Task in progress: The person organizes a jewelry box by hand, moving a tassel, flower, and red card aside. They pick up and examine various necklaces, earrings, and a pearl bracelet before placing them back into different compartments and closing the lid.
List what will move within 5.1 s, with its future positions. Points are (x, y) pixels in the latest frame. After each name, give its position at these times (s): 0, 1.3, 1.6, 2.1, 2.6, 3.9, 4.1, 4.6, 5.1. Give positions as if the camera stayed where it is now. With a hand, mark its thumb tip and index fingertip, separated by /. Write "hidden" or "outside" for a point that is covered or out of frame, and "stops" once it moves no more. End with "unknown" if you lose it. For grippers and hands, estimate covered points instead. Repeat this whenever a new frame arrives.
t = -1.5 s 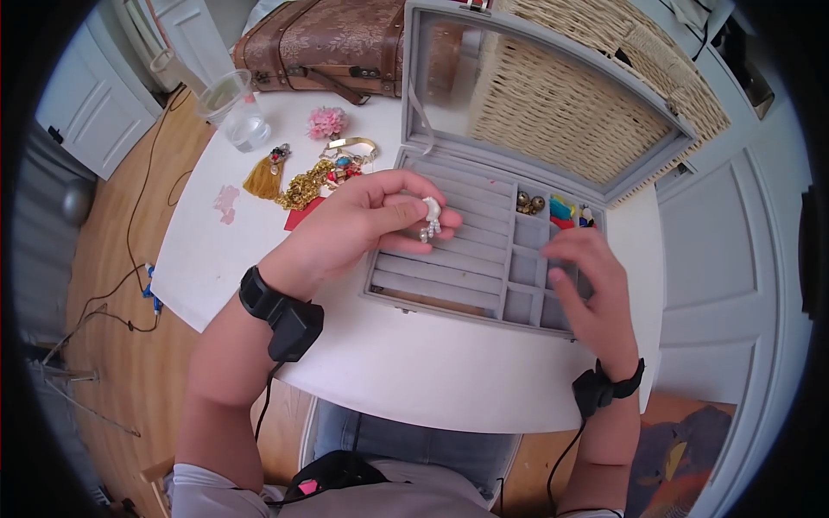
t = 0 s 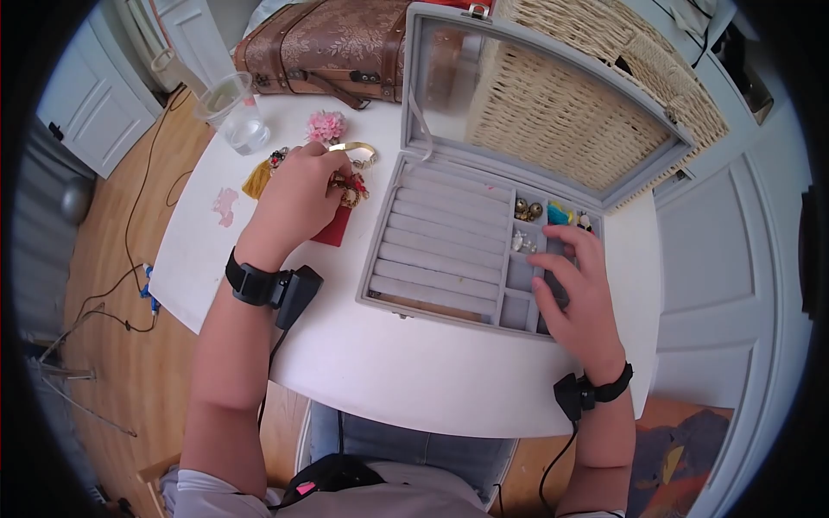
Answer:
red beaded earring: (352, 184) (468, 267) (472, 260) (604, 245) (607, 236) (562, 261) stops
turquoise stone earring: (349, 172) (349, 172) (349, 172) hidden hidden (352, 156) (378, 158) (472, 277) (472, 285)
left hand: (334, 188)/(342, 170) (453, 278)/(458, 263) (453, 267)/(456, 259) (367, 173)/(373, 168) (331, 190)/(347, 174) (342, 156)/(353, 148) (363, 157)/(370, 148) (461, 274)/(462, 261) (467, 273)/(466, 267)
right hand: (542, 283)/(538, 264) (492, 341)/(476, 305) (509, 318)/(507, 297) (619, 252)/(624, 246) (620, 253)/(624, 244) (571, 263)/(571, 250) (565, 271)/(565, 257) (496, 335)/(481, 297) (508, 330)/(497, 306)

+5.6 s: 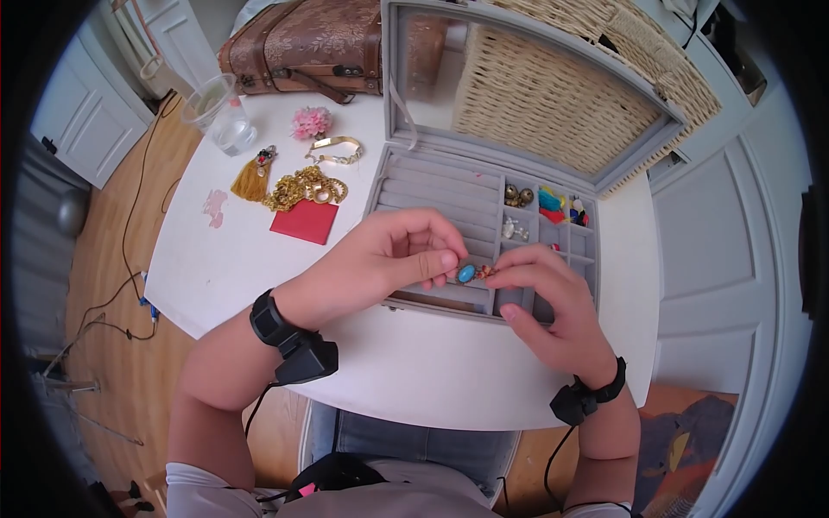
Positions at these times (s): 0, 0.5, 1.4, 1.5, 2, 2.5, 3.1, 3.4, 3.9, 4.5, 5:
turquoise stone earring: (469, 273) (466, 278) (462, 312) (464, 313) (475, 304) (616, 238) (578, 250) stops
gold chain necklace with ring pendant: (324, 189) (324, 189) (324, 189) (324, 189) (324, 189) (324, 189) (324, 189) (324, 189) (324, 189) (324, 189) (321, 169)
left hand: (454, 259)/(460, 261) (455, 275)/(465, 273) (465, 310)/(480, 302) (465, 315)/(480, 305) (459, 300)/(469, 290) (275, 110)/(283, 105) (294, 125)/(302, 112) (300, 127)/(309, 117) (304, 130)/(316, 126) (318, 193)/(326, 169) (315, 177)/(313, 162)
right hand: (505, 309)/(493, 285) (487, 313)/(489, 282) (469, 319)/(472, 294) (469, 322)/(472, 294) (494, 300)/(494, 288) (635, 222)/(634, 211) (575, 260)/(579, 252) (595, 239)/(601, 236) (590, 241)/(591, 237) (599, 231)/(598, 230) (577, 241)/(578, 235)

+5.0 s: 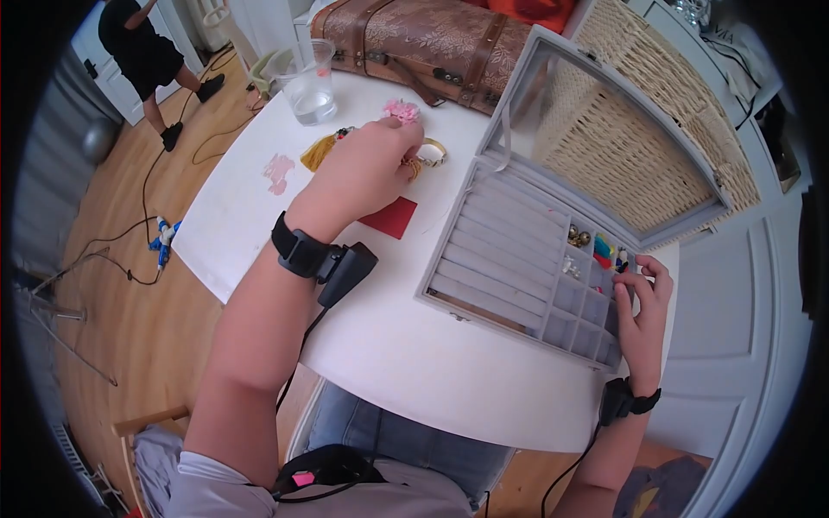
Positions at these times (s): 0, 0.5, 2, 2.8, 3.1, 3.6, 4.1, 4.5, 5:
gold chain necklace with ring pendant: (411, 166) (427, 121) (536, 281) (536, 258) (529, 257) (554, 268) (555, 252) (556, 234) (559, 230)
left hand: (401, 172)/(403, 157) (418, 98)/(429, 101) (500, 247)/(522, 227) (515, 230)/(516, 233) (507, 244)/(505, 241) (499, 236)/(491, 233) (491, 183)/(476, 195) (481, 148)/(470, 177) (481, 159)/(464, 185)
right hand: (619, 288)/(621, 283) (618, 292)/(620, 284) (583, 301)/(573, 284) (589, 295)/(586, 287) (604, 289)/(598, 281) (660, 280)/(658, 269) (670, 281)/(673, 269) (659, 290)/(664, 279) (652, 296)/(659, 282)

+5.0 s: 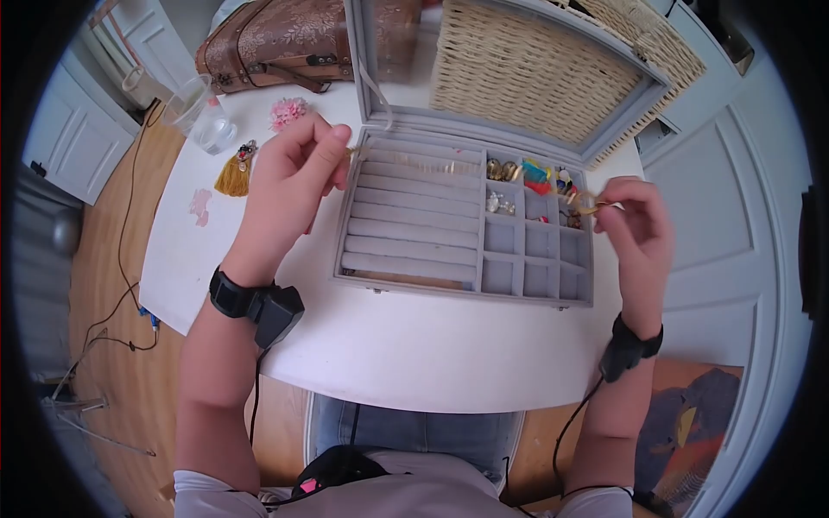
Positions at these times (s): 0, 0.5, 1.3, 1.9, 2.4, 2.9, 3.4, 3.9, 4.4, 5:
gold chain necklace with ring pendant: (460, 168) (485, 249) (497, 240) stops
gold band and pearl bracelet: (311, 136) (311, 136) (311, 136) (311, 136) (310, 134) (535, 236) (536, 234) (534, 243) stops
yellow tassel earring: (234, 174) (234, 174) (234, 174) (234, 174) (234, 174) (234, 174) (241, 160) (248, 146) (250, 141) (451, 211)
left hand: (336, 126)/(333, 158) (404, 195)/(391, 215) (480, 217)/(489, 198) (290, 157)/(295, 130) (296, 150)/(302, 138) (536, 234)/(544, 208) (313, 119)/(315, 125) (243, 155)/(248, 139) (251, 137)/(250, 114) (470, 186)/(454, 177)
right hand: (601, 209)/(604, 191) (579, 220)/(583, 194) (549, 233)/(541, 223) (535, 236)/(523, 231) (534, 242)/(524, 238) (538, 241)/(541, 219) (547, 238)/(545, 227) (549, 249)/(545, 242) (549, 246)/(550, 235) (550, 241)/(553, 237)

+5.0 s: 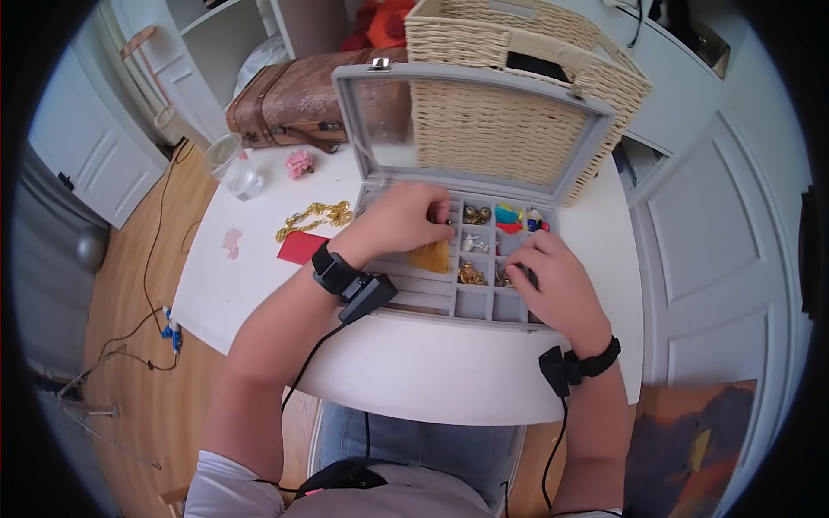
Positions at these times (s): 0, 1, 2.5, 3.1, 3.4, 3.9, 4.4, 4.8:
yellow tassel earring: (433, 251) (440, 230) stops
chunky yellow-gold chain: (317, 216) (330, 213) (582, 240) (534, 291) (534, 292) (536, 277) stops
pink flower ornament: (301, 163) (301, 163) (301, 163) (301, 163) (300, 161) (292, 167) (396, 211) (393, 209)
left hand: (446, 230)/(433, 223) (318, 221)/(326, 199) (282, 179)/(290, 173) (299, 177)/(289, 139) (312, 194)/(310, 163) (297, 178)/(290, 154) (369, 234)/(385, 202) (365, 239)/(382, 212)
right hand: (514, 272)/(517, 268) (510, 270)/(513, 264) (593, 243)/(589, 218) (553, 281)/(552, 259) (548, 296)/(546, 277) (554, 275)/(551, 268) (549, 279)/(548, 274) (553, 274)/(550, 269)

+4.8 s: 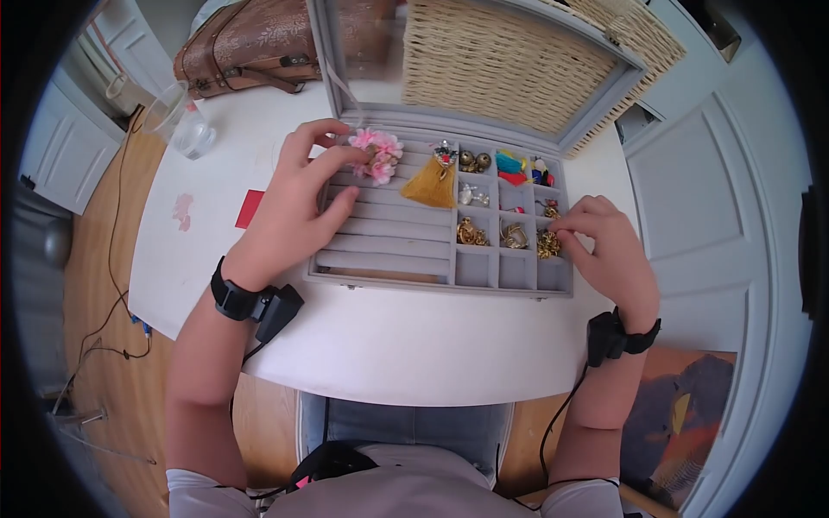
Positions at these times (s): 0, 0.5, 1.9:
left hand: (341, 193)/(363, 157) (269, 193)/(263, 159) (327, 193)/(331, 173)
right hand: (565, 235)/(560, 229) (571, 230)/(565, 220) (559, 240)/(579, 233)

